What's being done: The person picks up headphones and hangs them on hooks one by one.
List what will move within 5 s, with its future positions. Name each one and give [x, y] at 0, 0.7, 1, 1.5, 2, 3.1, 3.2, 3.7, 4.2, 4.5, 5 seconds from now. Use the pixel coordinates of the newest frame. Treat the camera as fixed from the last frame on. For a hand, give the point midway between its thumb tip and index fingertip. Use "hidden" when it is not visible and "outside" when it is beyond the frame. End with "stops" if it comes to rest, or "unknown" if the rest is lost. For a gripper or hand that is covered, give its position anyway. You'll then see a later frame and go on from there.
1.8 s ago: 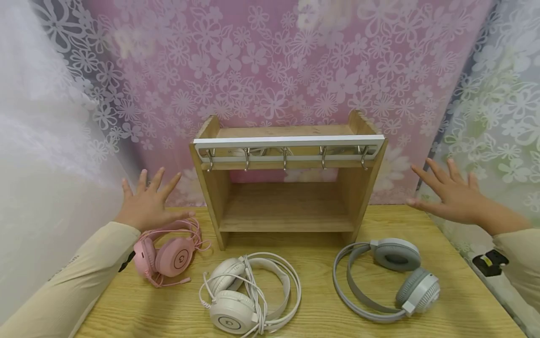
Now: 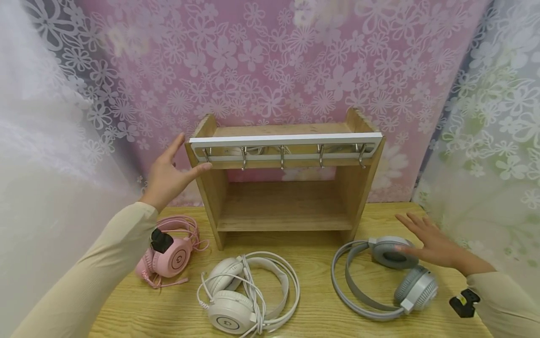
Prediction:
gray headphones: [385, 279] [385, 279] [384, 278] [384, 278] [385, 279] [381, 273] [381, 272] [382, 267] [384, 260] [386, 251] [394, 236]
right hand: [402, 229] [390, 240] [390, 244] [389, 244] [389, 244] [398, 237] [398, 236] [408, 236] [418, 235] [425, 232] [435, 226]

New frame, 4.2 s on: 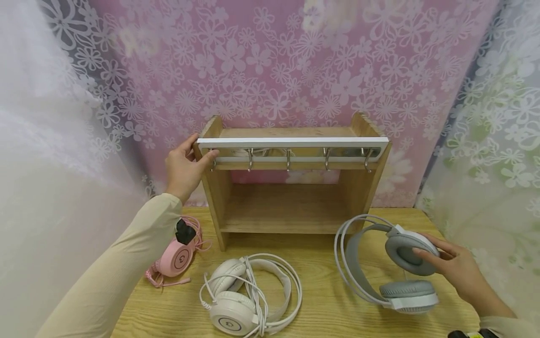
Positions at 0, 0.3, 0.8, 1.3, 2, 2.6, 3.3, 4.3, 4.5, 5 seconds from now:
gray headphones: [388, 265] [390, 256] [399, 241] [408, 227] [397, 219] [386, 218] [372, 215] [365, 214] stops
right hand: [422, 240] [430, 237] [440, 232] [453, 228] [439, 229] [427, 231] [408, 237] [392, 238] [392, 239] [389, 242]

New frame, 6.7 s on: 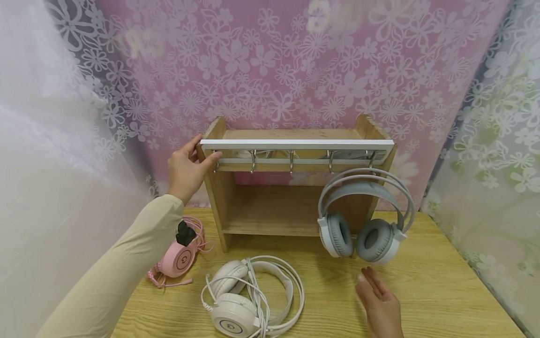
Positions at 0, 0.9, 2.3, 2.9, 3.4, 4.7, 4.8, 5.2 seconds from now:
white headphones with wrapped cable: [254, 297] [254, 297] [249, 294] [247, 292] [246, 288] [260, 276] [260, 276] [267, 267]
right hand: [370, 270] [313, 297] [300, 293] [299, 287] [299, 278] [300, 252] [300, 252] [302, 246]

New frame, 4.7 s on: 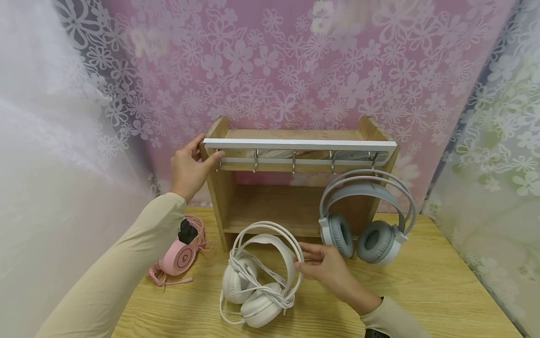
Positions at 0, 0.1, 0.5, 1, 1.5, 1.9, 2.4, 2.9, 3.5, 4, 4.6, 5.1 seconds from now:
white headphones with wrapped cable: [262, 275] [262, 275] [269, 266] [281, 245] [289, 233] [290, 225] [291, 216] stops
right hand: [301, 253] [302, 252] [303, 246] [317, 224] [326, 209] [327, 201] [327, 193] [326, 192] [325, 190] [326, 191] [327, 192] [329, 196]

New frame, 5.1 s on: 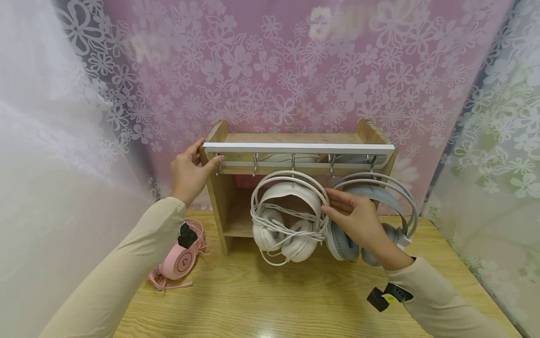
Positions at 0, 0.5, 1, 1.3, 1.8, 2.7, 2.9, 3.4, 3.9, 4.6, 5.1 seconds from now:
left hand: [220, 146] [220, 146] [219, 146] [220, 146] [220, 146] [219, 146] [220, 147] [219, 147] [220, 147] [220, 146] [210, 162]
right hand: [328, 198] [333, 203] [339, 208] [350, 207] [380, 188] [400, 151] [399, 147] [387, 146] stops

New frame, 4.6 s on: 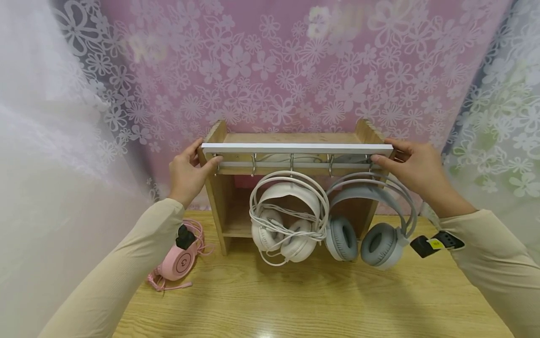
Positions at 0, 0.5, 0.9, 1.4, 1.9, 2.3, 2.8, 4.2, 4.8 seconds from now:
left hand: [218, 147] [209, 162] [191, 187] [169, 214] [155, 233] [149, 241] [151, 246] stops

